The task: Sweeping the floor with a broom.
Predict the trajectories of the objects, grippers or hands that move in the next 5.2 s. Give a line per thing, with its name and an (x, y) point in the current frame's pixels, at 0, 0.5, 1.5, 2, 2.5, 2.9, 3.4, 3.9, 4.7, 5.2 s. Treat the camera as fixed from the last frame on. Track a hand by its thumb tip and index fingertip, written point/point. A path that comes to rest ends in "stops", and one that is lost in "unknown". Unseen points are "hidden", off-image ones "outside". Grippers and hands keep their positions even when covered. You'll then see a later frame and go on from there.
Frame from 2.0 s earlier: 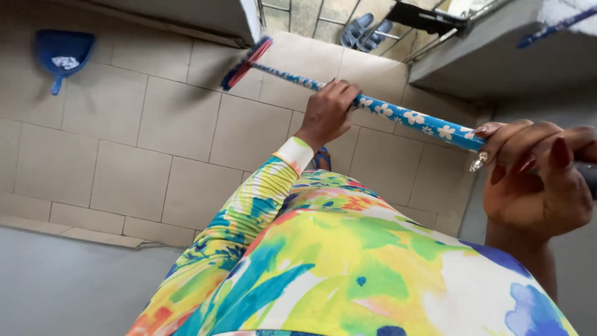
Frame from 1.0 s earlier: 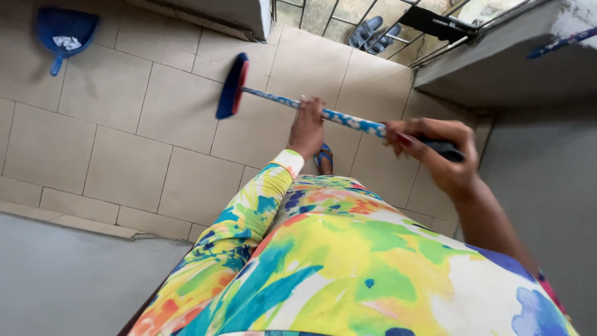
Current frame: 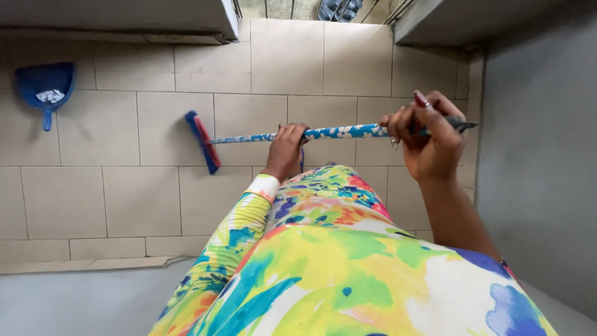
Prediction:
broom with blue floral handle: (269, 137) (331, 115) (313, 237) (396, 238) (455, 258) (445, 249) (425, 188) (468, 204) (561, 207) (531, 189)
left hand: (307, 139)/(309, 129) (362, 121)/(366, 110) (332, 216)/(337, 211) (417, 233)/(426, 230) (484, 306)/(488, 297) (427, 238)/(427, 236) (420, 182)/(407, 177) (470, 202)/(454, 192) (535, 207)/(521, 197) (500, 188)/(487, 182)
right hand: (429, 100)/(430, 121) (545, 128)/(519, 147) (457, 285)/(457, 297) outside unknown

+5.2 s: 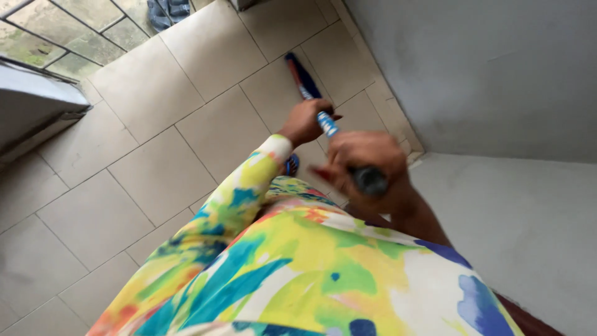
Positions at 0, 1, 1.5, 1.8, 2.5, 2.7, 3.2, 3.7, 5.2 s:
broom with blue floral handle: (326, 121) (305, 64) (335, 0) (301, 23) outside outside outside outside (316, 6)
left hand: (340, 118)/(330, 117) (329, 79)/(319, 79) (362, 24)/(350, 26) (327, 48)/(312, 48) (341, 12)/(333, 6) (356, 19)/(343, 19) (335, 0)/outside (338, 12)/(333, 9) (328, 35)/(323, 25)
right hand: (326, 169)/(351, 172) (328, 71)/(348, 93) outside outside/(322, 25) outside outside outside outside (322, 1)/(333, 18)

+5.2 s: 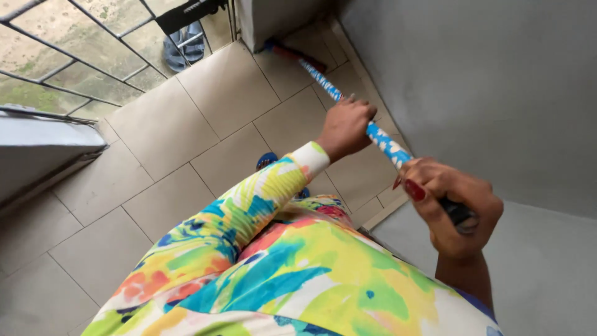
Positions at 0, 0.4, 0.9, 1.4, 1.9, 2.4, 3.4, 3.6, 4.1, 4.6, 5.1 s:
broom with blue floral handle: (374, 132) (351, 127) (379, 148) (336, 146) (319, 144) (317, 142) (298, 142) (299, 125) (296, 140) (282, 149) (303, 166)
left hand: (369, 129)/(366, 122) (347, 127)/(343, 124) (375, 146)/(373, 142) (353, 142)/(339, 145) (334, 142)/(324, 144) (328, 137)/(318, 139) (310, 131)/(302, 131) (311, 114)/(304, 115) (307, 127)/(297, 130) (297, 135)/(287, 139) (315, 144)/(306, 146)
right hand: (412, 183)/(419, 194) (377, 158)/(391, 168) (444, 185)/(439, 191) (386, 161)/(387, 189) (363, 169)/(365, 184) (364, 172)/(367, 182) (336, 183)/(343, 195) (335, 169)/(346, 186) (342, 197)/(353, 207) (323, 199)/(336, 205) (332, 223)/(346, 230)

